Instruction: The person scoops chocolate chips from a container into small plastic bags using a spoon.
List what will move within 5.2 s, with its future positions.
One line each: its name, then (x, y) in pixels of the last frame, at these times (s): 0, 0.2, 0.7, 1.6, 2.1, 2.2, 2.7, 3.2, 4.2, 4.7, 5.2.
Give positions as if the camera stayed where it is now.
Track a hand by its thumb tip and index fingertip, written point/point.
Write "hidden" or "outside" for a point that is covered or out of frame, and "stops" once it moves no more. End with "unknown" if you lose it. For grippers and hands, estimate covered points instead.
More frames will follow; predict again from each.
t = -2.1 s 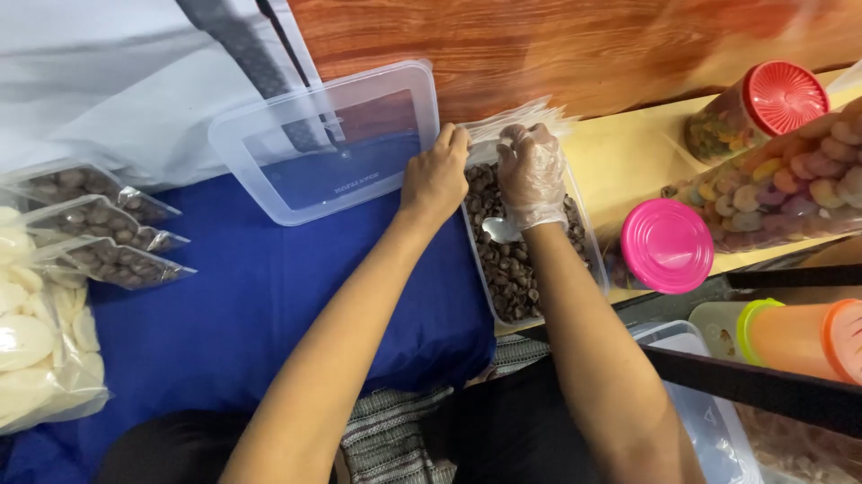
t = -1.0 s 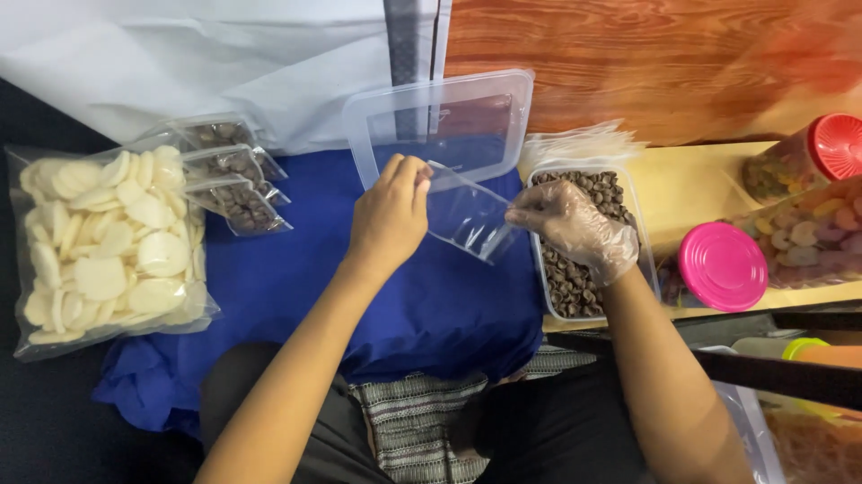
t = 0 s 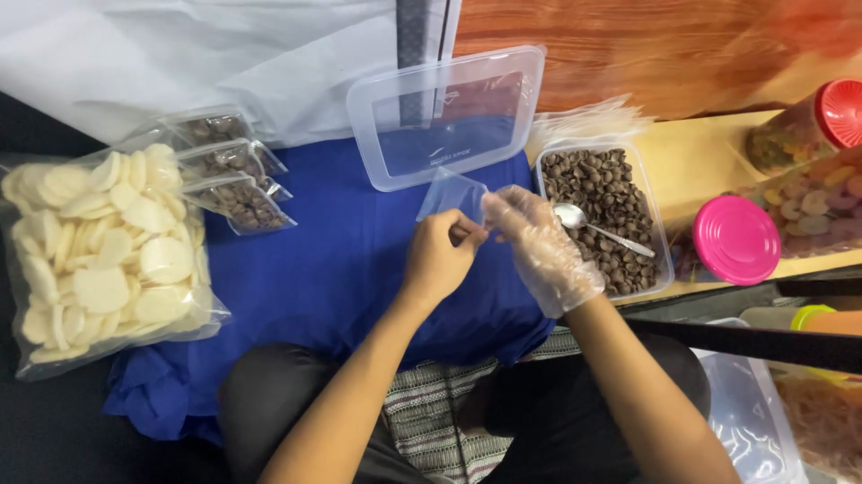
small clear plastic bag: (454, 200) (452, 201) (440, 202) (465, 209) (469, 216) (469, 216) (461, 210) (463, 213) (450, 236) (448, 244) (435, 239)
left hand: (483, 233)/(478, 237) (481, 236)/(474, 244) (494, 231)/(484, 232) (492, 234)/(489, 236) (496, 240)/(491, 241) (495, 242)/(490, 241) (485, 238)/(476, 244) (480, 240)/(473, 249) (499, 268)/(504, 211) (506, 270)/(505, 215) (483, 245)/(471, 208)
right hand: (479, 200)/(480, 213) (467, 218)/(477, 219) (469, 213)/(462, 217) (485, 228)/(492, 241) (473, 227)/(482, 245) (474, 226)/(481, 244) (478, 226)/(495, 240) (501, 230)/(515, 235) (474, 238)/(497, 239) (485, 231)/(500, 224) (512, 219)/(493, 201)

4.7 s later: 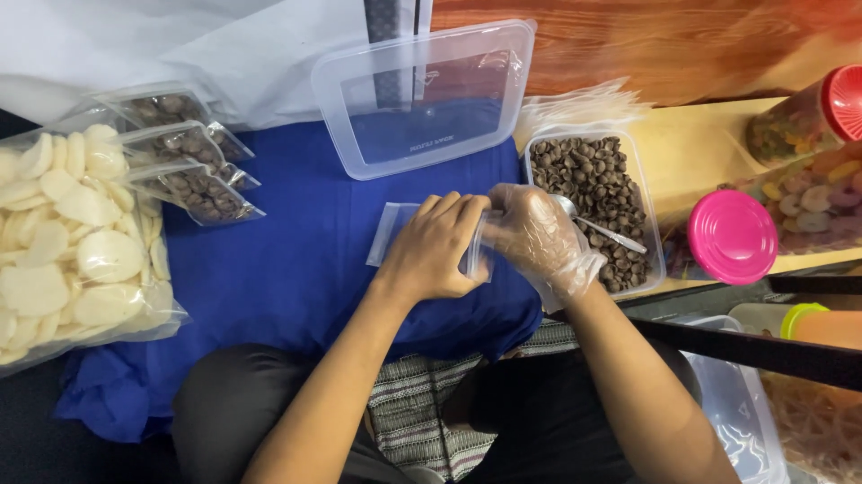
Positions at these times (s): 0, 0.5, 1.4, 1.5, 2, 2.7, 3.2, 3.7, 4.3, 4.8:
left hand: (488, 267)/(486, 208) (464, 240)/(451, 200) (470, 253)/(466, 211) (479, 259)/(478, 220) (482, 264)/(469, 221) (461, 244)/(468, 231) (474, 247)/(475, 235) (464, 254)/(476, 241) (493, 226)/(471, 229) (486, 242)/(483, 244)
right hand: (466, 225)/(483, 217) (492, 214)/(472, 194) (465, 279)/(423, 251) (456, 288)/(449, 273) (456, 248)/(455, 252) (460, 288)/(431, 265) (439, 299)/(445, 286) (432, 302)/(440, 266) (455, 277)/(434, 255) (455, 296)/(468, 279)

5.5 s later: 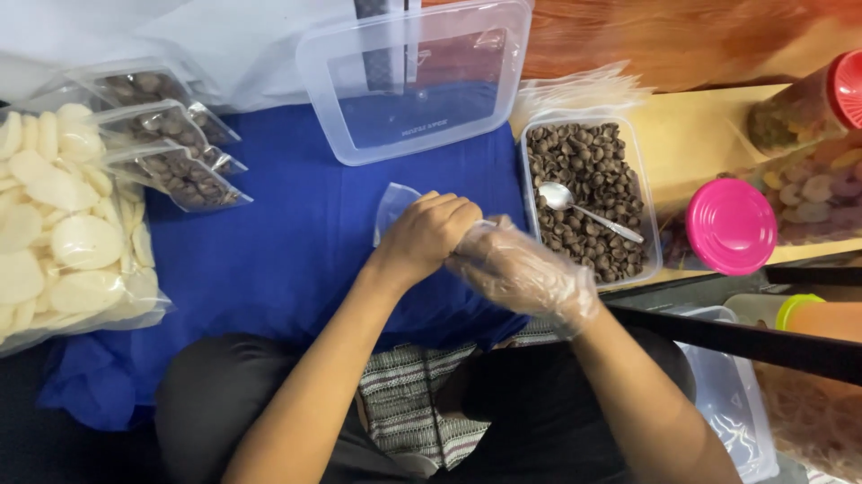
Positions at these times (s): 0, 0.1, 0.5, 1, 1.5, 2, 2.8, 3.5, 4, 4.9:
small clear plastic bag: (426, 226) (432, 228) (439, 229) (481, 228) (496, 231) (479, 218) stops
metal spoon: (589, 212) (589, 212) (589, 212) (589, 212) (596, 218) (591, 211) (605, 193) (607, 195) (600, 201) (613, 211)
left hand: (475, 222)/(467, 230) (476, 222)/(470, 229) (487, 252)/(478, 219) (513, 272)/(488, 215) (541, 274)/(526, 208) (527, 257)/(533, 197) (536, 254)/(538, 199) (526, 252)/(532, 196) (524, 251)/(530, 190) (535, 242)/(530, 184)
right hand: (432, 260)/(433, 253) (443, 265)/(441, 253) (478, 262)/(460, 242) (582, 203)/(566, 179) (641, 226)/(633, 212) (631, 239)/(621, 221) (595, 197)/(595, 183) (624, 188)/(611, 190) (611, 193)/(601, 197) (642, 202)/(635, 204)

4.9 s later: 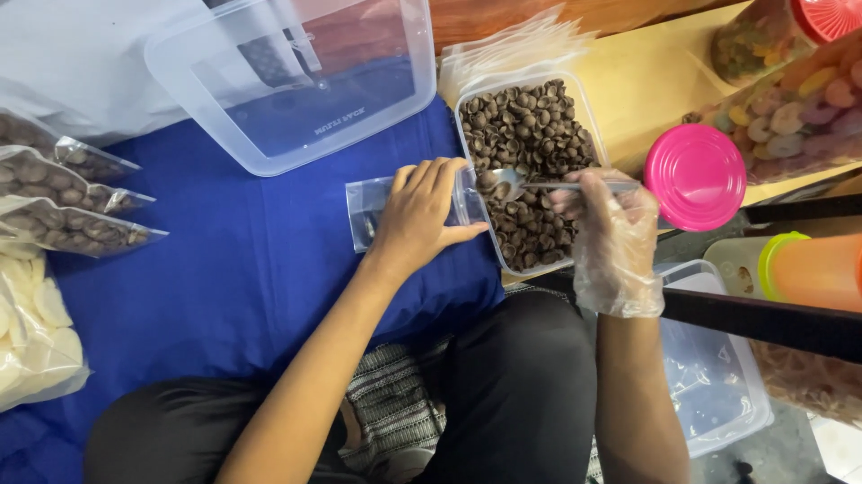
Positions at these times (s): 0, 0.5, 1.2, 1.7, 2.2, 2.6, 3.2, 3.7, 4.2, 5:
metal spoon: (554, 186) (530, 193) (557, 163) (562, 160) (548, 170) (545, 169) (566, 170) (546, 186) (536, 187) (526, 195)
right hand: (584, 171)/(578, 173) (539, 177)/(533, 185) (573, 161)/(563, 157) (580, 151)/(571, 150) (562, 160)/(552, 165) (558, 157)/(552, 161) (591, 161)/(584, 163) (569, 169)/(561, 176) (552, 177)/(546, 178) (536, 186)/(530, 192)

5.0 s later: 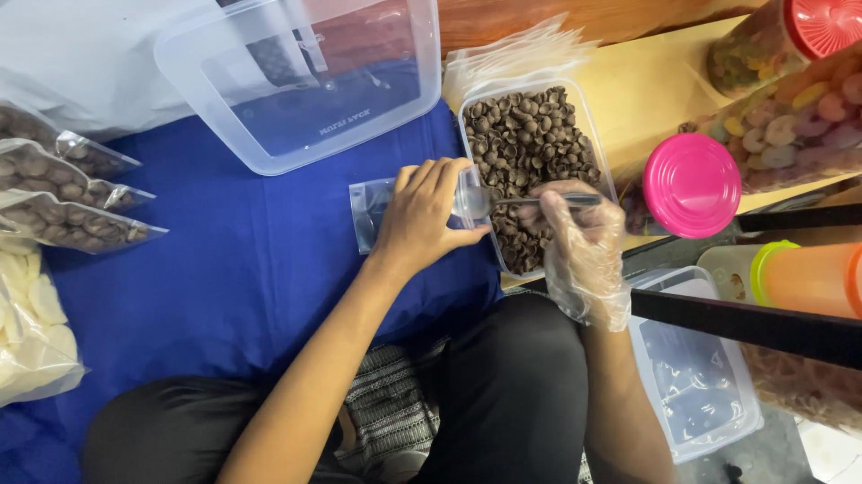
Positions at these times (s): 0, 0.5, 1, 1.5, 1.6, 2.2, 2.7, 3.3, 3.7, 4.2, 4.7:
metal spoon: (528, 200) (570, 168) (544, 169) (538, 176) (541, 178) (548, 178) (558, 193) (545, 193) (530, 199) (524, 206) (536, 198)
left hand: (481, 232)/(470, 169) (485, 232)/(468, 172) (489, 234)/(468, 174) (489, 233)/(470, 177) (489, 233)/(469, 175) (492, 232)/(470, 174) stops
right hand: (539, 192)/(532, 197) (594, 165)/(586, 167) (562, 162)/(554, 163) (553, 167)/(545, 172) (556, 167)/(548, 171) (566, 167)/(559, 171) (576, 180)/(570, 183) (557, 189)/(549, 191) (539, 194)/(527, 195) (537, 195)/(528, 201) (559, 184)/(547, 190)

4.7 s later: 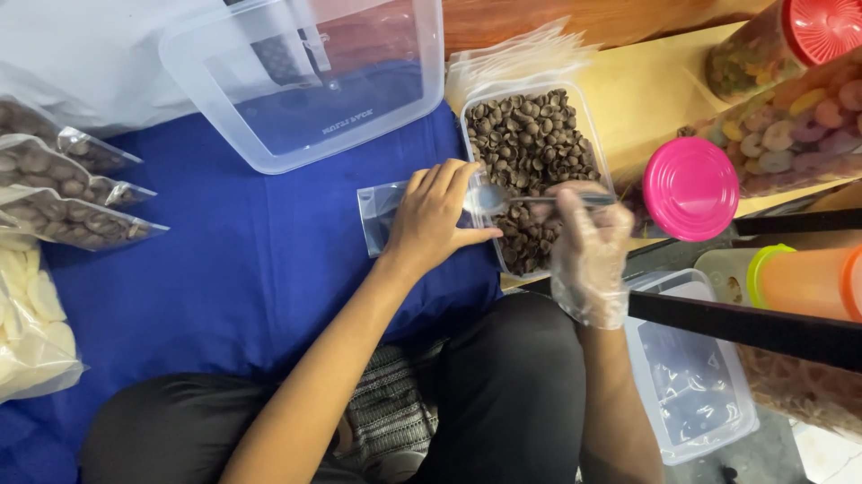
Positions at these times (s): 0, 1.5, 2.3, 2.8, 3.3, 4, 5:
metal spoon: (539, 199) (541, 176) (540, 177) (544, 180) (566, 187) (547, 196) (542, 199)
right hand: (561, 185)/(549, 190) (554, 169)/(545, 173) (553, 170)/(544, 173) (563, 169)/(556, 171) (586, 178)/(579, 181) (566, 186)/(556, 190) (559, 195)/(542, 199)

